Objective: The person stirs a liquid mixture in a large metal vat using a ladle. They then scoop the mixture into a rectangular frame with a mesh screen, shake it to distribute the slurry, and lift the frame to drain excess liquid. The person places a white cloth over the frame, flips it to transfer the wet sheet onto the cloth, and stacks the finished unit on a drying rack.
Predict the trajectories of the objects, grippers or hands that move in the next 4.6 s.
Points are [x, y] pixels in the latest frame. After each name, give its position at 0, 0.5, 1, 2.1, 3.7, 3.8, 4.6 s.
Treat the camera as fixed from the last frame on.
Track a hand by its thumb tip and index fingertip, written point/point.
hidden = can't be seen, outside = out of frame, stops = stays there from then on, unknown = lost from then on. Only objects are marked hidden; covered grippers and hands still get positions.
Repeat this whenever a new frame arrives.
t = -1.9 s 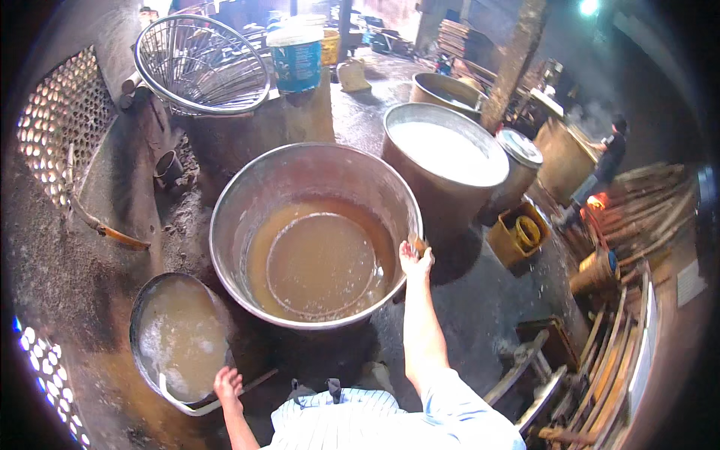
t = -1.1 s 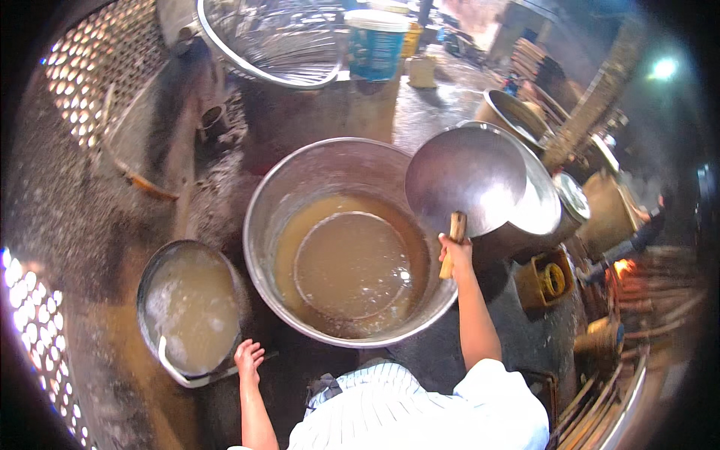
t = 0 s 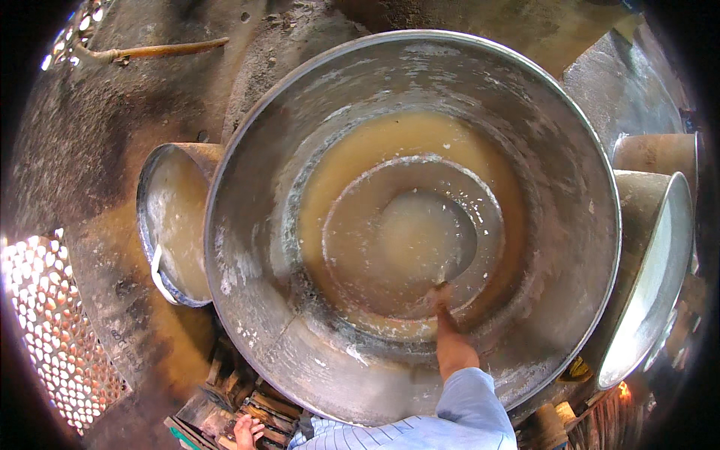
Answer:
wide metal ladle with wooden handle: [428, 238] [410, 285] [500, 441] [406, 259] [431, 242] [425, 245] [487, 377]
left hand: [249, 416]/[250, 412] [251, 390]/[253, 386] [253, 344]/[258, 336] [255, 408]/[257, 406] [261, 410]/[263, 407] [261, 411]/[264, 409] [266, 356]/[270, 347]
right hand: [431, 282]/[434, 284] [379, 347]/[380, 348] [431, 442]/[432, 443] [405, 312]/[407, 312] [451, 286]/[461, 275] [444, 291]/[452, 282] [415, 412]/[417, 415]

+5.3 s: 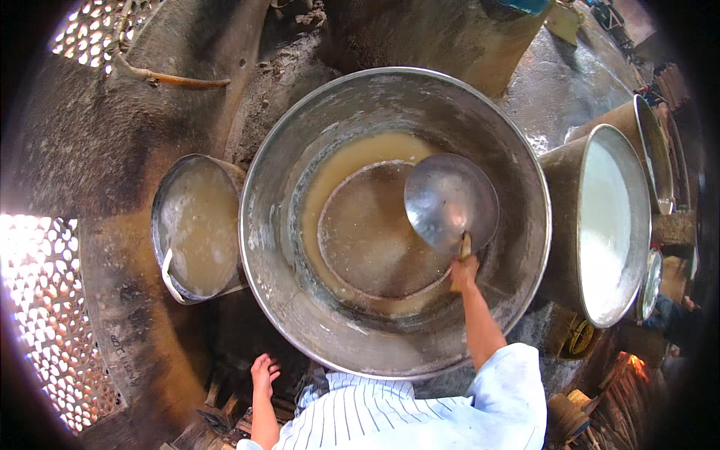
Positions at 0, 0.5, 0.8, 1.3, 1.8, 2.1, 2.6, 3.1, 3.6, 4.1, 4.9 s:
wide metal ladle with wooden handle: [452, 205] [402, 242] [381, 253] [483, 312] [476, 256] [443, 189] [388, 245] [418, 255] [516, 342] [432, 189] [378, 254]
left hand: [267, 360]/[269, 356] [265, 389]/[267, 389] [267, 380]/[270, 379] [274, 323]/[277, 319] [271, 338]/[274, 334] [263, 370]/[265, 368] [275, 405]/[278, 405] [276, 354]/[278, 350] [274, 341]/[279, 334] [267, 378]/[270, 376] [268, 378]/[271, 376]
right hand: [456, 259]/[460, 259] [420, 280]/[421, 278] [375, 302]/[379, 303] [420, 363]/[422, 364] [436, 317]/[436, 318] [461, 235]/[472, 230] [402, 296]/[404, 295] [395, 322]/[397, 322] [445, 375]/[447, 374] [457, 233]/[468, 224] [372, 309]/[377, 308]

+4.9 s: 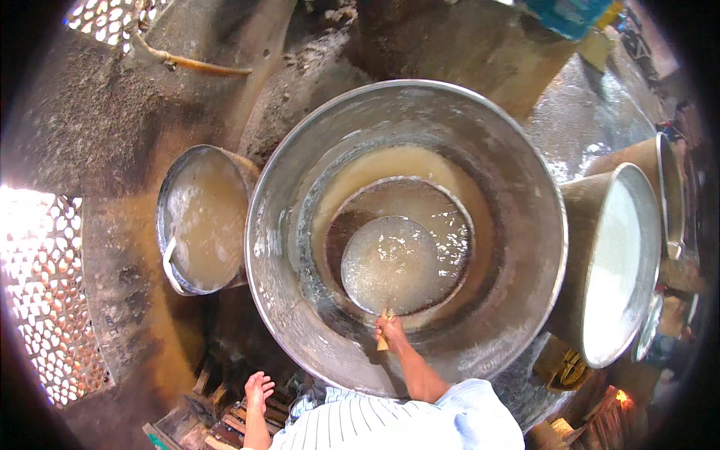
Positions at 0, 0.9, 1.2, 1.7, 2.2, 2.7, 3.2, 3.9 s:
wide metal ladle with wooden handle: [390, 267] [484, 288] [460, 210] [400, 256] [422, 280] [521, 351] [461, 209] [390, 262]
left hand: [260, 376]/[263, 374] [264, 340]/[268, 335] [256, 372]/[258, 370] [259, 401]/[260, 402] [266, 356]/[269, 352] [267, 330]/[272, 326] [260, 370]/[262, 368] [260, 393]/[261, 393]
right hand: [375, 321]/[381, 322] [439, 345]/[440, 348] [475, 260]/[492, 251] [413, 305]/[414, 301] [393, 346]/[398, 346] [453, 397]/[454, 396] [478, 260]/[489, 250] [391, 314]/[393, 311]

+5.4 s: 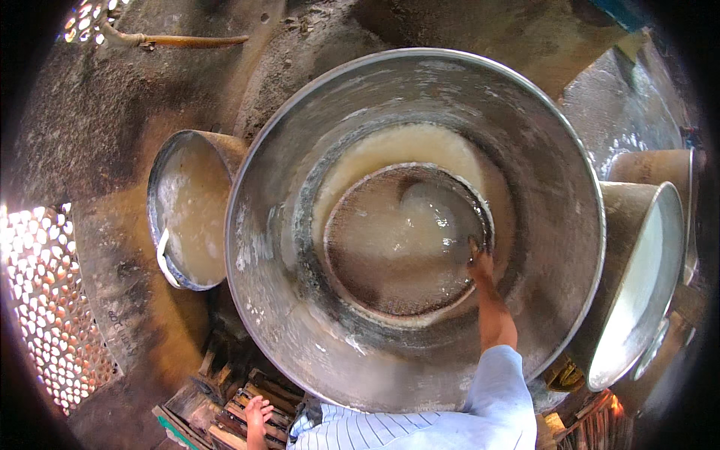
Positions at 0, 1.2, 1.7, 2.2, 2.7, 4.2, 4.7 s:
wide metal ladle with wooden handle: [442, 220] [520, 395] [469, 203] [412, 244] [443, 290] [397, 249] [472, 333]
left hand: [259, 398]/[260, 397] [269, 340]/[274, 334] [256, 372]/[260, 370] [261, 404]/[264, 403] [264, 358]/[269, 352] [263, 401]/[266, 398] [269, 349]/[273, 341]
right hand: [472, 258]/[475, 240] [445, 429]/[448, 424] [493, 256]/[508, 242] [416, 297]/[417, 292] [399, 348]/[402, 350] [391, 303]/[394, 306] [415, 387]/[417, 389]

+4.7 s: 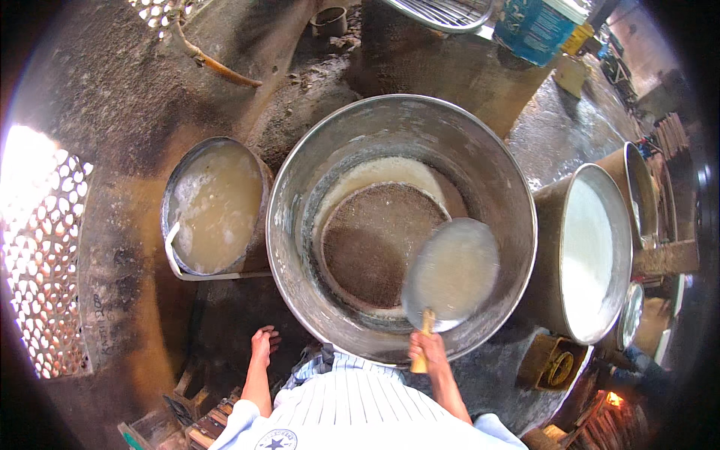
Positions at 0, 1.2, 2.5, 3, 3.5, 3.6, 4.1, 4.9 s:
wide metal ladle with wooden handle: [451, 276] [391, 257] [442, 217] [390, 257] [425, 252] [447, 265] [410, 221] hidden
left hand: [269, 334]/[273, 327] [264, 387]/[265, 389] [261, 361]/[264, 359] [267, 396]/[270, 396] [273, 344]/[276, 341] [274, 338]/[277, 334] [266, 364]/[266, 358] outside
right hand: [415, 336]/[416, 338] [400, 298]/[399, 294] [454, 259]/[460, 257] [402, 293]/[402, 295] [394, 304]/[401, 309] [413, 317]/[420, 321] [418, 294]/[425, 288] [293, 286]/[298, 270]

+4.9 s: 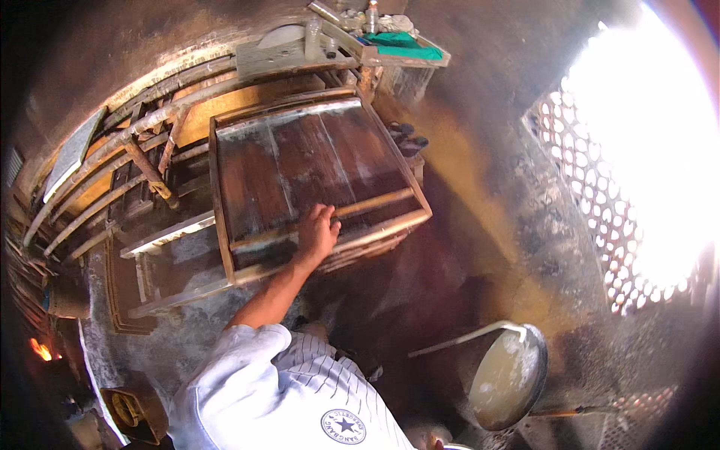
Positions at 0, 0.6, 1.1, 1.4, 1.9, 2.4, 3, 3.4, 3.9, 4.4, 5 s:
dark brown wooden board with rails: [306, 174] [302, 168] [297, 172] [296, 163] [312, 204] [288, 201] [174, 249] [175, 270] [172, 263] stops
white cloth: hidden hidden hidden hidden [304, 147] [304, 147] [304, 147] [304, 147] [304, 147] [304, 147] [271, 166]
left hand: [337, 224]/[332, 210] [339, 221]/[334, 214] [330, 224]/[329, 212] [331, 211]/[329, 204] [249, 280]/[239, 279] [237, 311]/[236, 308] [137, 307]/[142, 313] [140, 309]/[143, 314] [154, 288]/[147, 286] [255, 216]/[248, 196] [210, 228]/[209, 226]
right hand: [433, 445]/[434, 445] [361, 214]/[360, 198] [352, 209]/[353, 197] [352, 202]/[356, 190] [434, 234]/[440, 222] [408, 227]/[412, 218] [223, 244]/[225, 237] [226, 284]/[230, 285] [184, 281]/[186, 273] [278, 143]/[283, 133] [217, 136]/[217, 138]

